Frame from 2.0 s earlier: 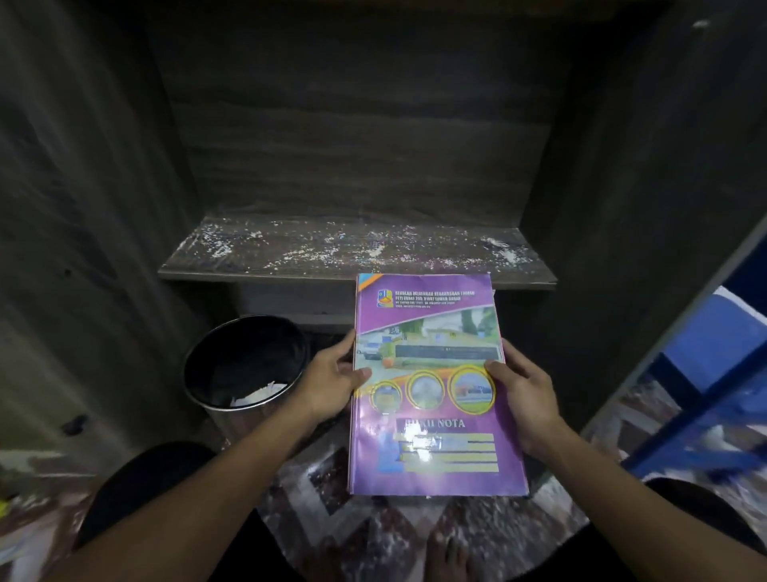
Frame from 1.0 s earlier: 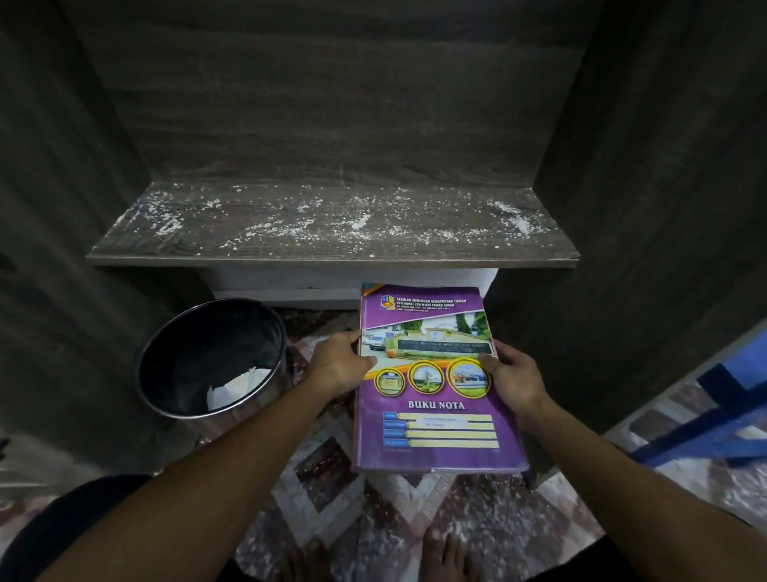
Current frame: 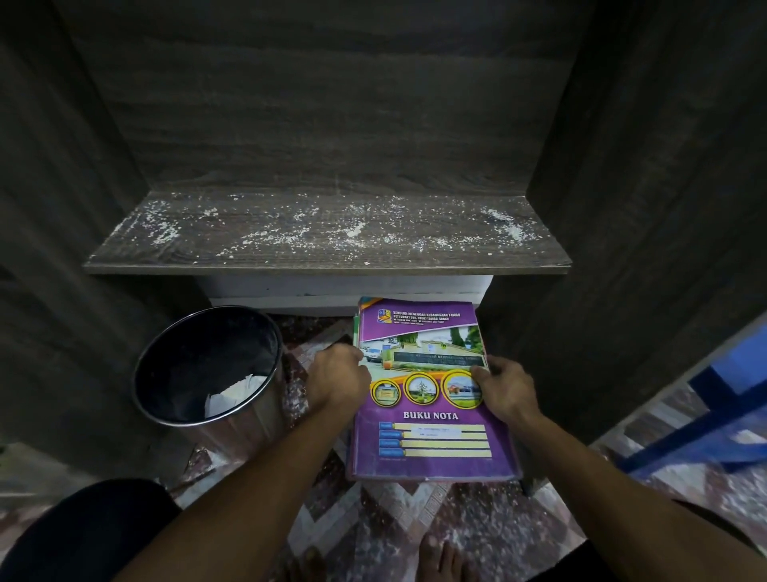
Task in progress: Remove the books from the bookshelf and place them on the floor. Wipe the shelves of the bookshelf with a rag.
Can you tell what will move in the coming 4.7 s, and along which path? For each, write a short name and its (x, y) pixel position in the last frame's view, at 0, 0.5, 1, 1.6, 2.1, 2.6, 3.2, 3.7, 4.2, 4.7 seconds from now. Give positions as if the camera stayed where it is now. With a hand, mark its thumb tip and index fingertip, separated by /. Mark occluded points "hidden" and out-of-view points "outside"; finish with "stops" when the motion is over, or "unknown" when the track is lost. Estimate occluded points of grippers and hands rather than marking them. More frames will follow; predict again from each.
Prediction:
left hand: (356, 361)/(358, 349) (377, 381)/(372, 356) (456, 207)/(454, 115) outside outside outside outside outside outside outside
right hand: (475, 364)/(473, 364) (463, 384)/(467, 376) (516, 247)/(550, 159) outside outside outside outside outside outside outside

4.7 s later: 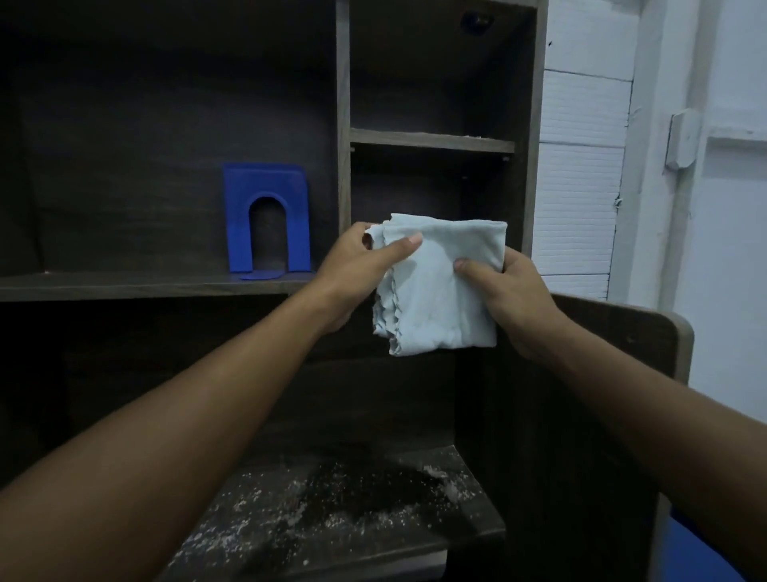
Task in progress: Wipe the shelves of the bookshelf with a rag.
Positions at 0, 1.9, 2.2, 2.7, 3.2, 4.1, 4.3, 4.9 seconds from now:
light blue rag: (437, 284) (305, 564) (332, 544) (417, 457) (439, 489) (391, 488) (394, 491) (419, 471)
left hand: (418, 237)/(405, 233) outside outside outside outside outside outside outside
right hand: (457, 260)/(453, 255) (304, 550)/(312, 526) (331, 531)/(339, 512) (410, 442)/(425, 435) (426, 481)/(435, 463) (370, 481)/(396, 478) (377, 492)/(396, 489) (419, 482)/(423, 461)

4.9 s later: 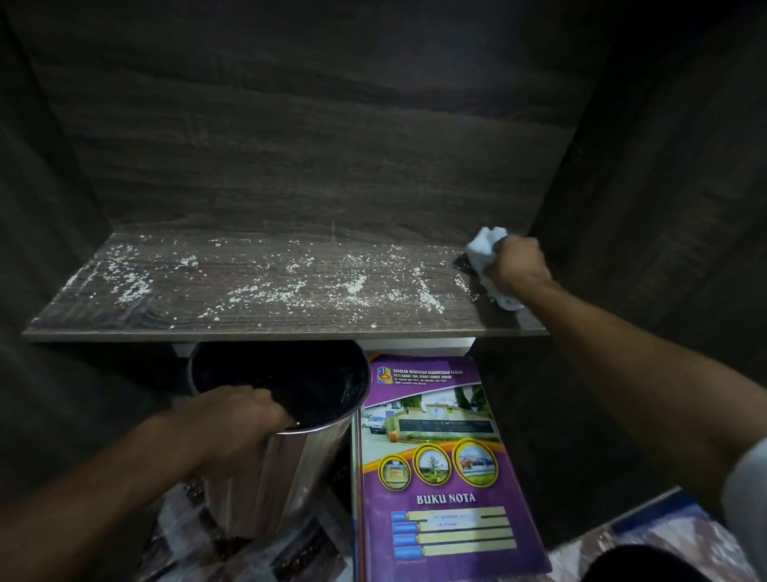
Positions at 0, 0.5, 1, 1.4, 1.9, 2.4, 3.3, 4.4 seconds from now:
light blue rag: (491, 265) (510, 268) (444, 243) (435, 274) (432, 241) (406, 285) (459, 251) (233, 281)
round waste bin with metal rim: (277, 428) (266, 430) (264, 426) (263, 426) (263, 429) (271, 430) (257, 429) (230, 441)
left hand: (272, 437)/(282, 427) (262, 433)/(281, 419) (261, 422)/(287, 410) (252, 425)/(271, 417) (251, 426)/(272, 421) (263, 428)/(281, 424) (247, 430)/(264, 425) (215, 451)/(236, 438)
right hand: (491, 275)/(496, 256) (511, 259)/(526, 254) (446, 235)/(449, 226) (431, 267)/(442, 264) (432, 229)/(443, 224) (402, 280)/(418, 270) (452, 239)/(467, 231) (256, 282)/(231, 284)

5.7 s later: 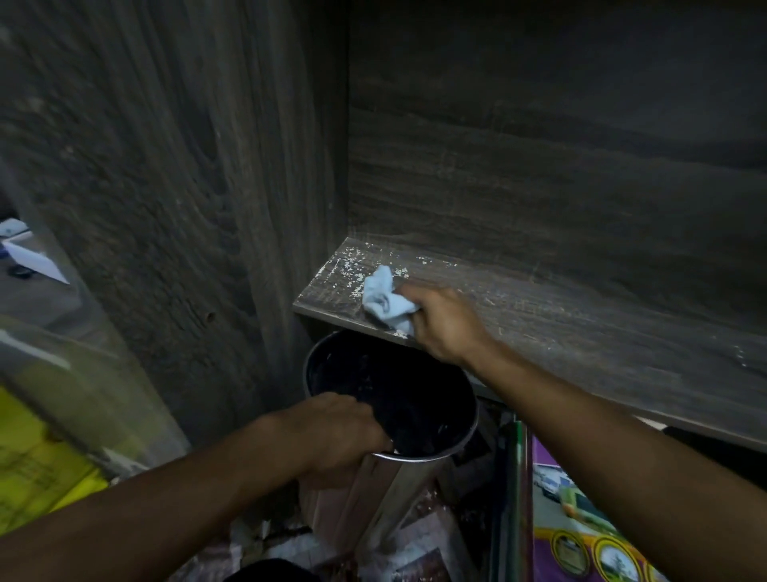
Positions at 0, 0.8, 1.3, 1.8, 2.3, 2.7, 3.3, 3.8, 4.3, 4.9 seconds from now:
light blue rag: (386, 300) (408, 250) (339, 280) (345, 322) (393, 245) (349, 242) (325, 272) (317, 286) (339, 268) (343, 325)
round waste bin with metal rim: (386, 442) (369, 432) (365, 430) (368, 430) (365, 421) (360, 417) (360, 411) stops
left hand: (364, 448)/(380, 443) (347, 445)/(356, 440) (342, 442)/(355, 437) (347, 444)/(366, 431) (343, 432)/(354, 430) (338, 426)/(352, 422) (336, 420)/(353, 417) (340, 410)/(350, 409) (339, 410)/(358, 406) (338, 418)/(353, 409)
right hand: (392, 314)/(390, 313) (410, 265)/(411, 249) (357, 281)/(337, 282) (363, 323)/(353, 329) (403, 265)/(394, 248) (356, 251)/(342, 224) (340, 272)/(322, 277) (332, 275)/(311, 287) (353, 261)/(340, 268) (364, 315)/(338, 324)

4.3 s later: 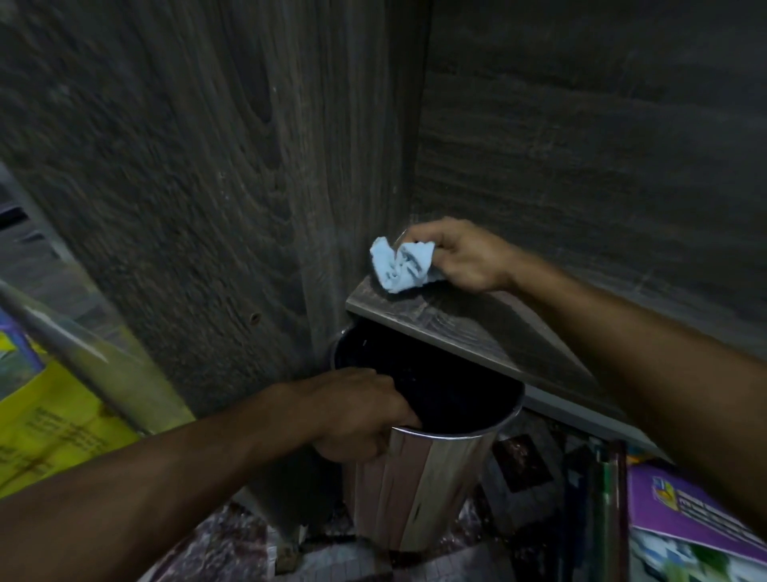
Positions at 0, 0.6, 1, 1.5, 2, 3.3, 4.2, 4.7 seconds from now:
light blue rag: (401, 264) (403, 333) (711, 308) outside (717, 324) outside (599, 309) (663, 310)
round waste bin with metal rim: (423, 431) (425, 438) (456, 461) (506, 495) (535, 501) (548, 504) (529, 504) (505, 507)
left hand: (394, 435)/(416, 432) (393, 446)/(410, 435) (430, 464)/(453, 463) (481, 492)/(496, 487) (519, 505)/(522, 492) (530, 498)/(541, 494) (486, 505)/(496, 484) (489, 530)/(479, 495)
right hand: (418, 257)/(403, 265) (429, 323)/(397, 332) (725, 297)/(711, 267) outside (727, 310)/(718, 280) outside (590, 277)/(575, 281) (655, 331)/(637, 303)

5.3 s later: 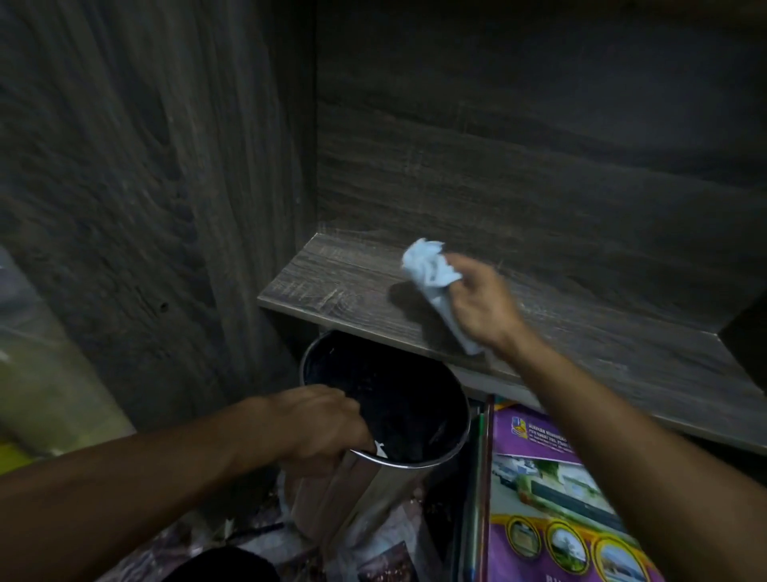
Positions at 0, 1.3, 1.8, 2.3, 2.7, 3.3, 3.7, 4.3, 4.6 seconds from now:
light blue rag: (436, 283) (701, 373) (640, 348) (589, 326) (543, 284) (404, 268) (505, 292) (389, 262) (437, 274)
round waste bin with metal rim: (380, 442) (396, 461) (394, 453) (391, 445) (389, 438) (371, 422) (361, 414) (348, 418) (345, 415)
left hand: (344, 447)/(361, 446) (363, 455)/(376, 449) unknown
right hand: (437, 271)/(419, 269) (700, 370)/(708, 359) unknown

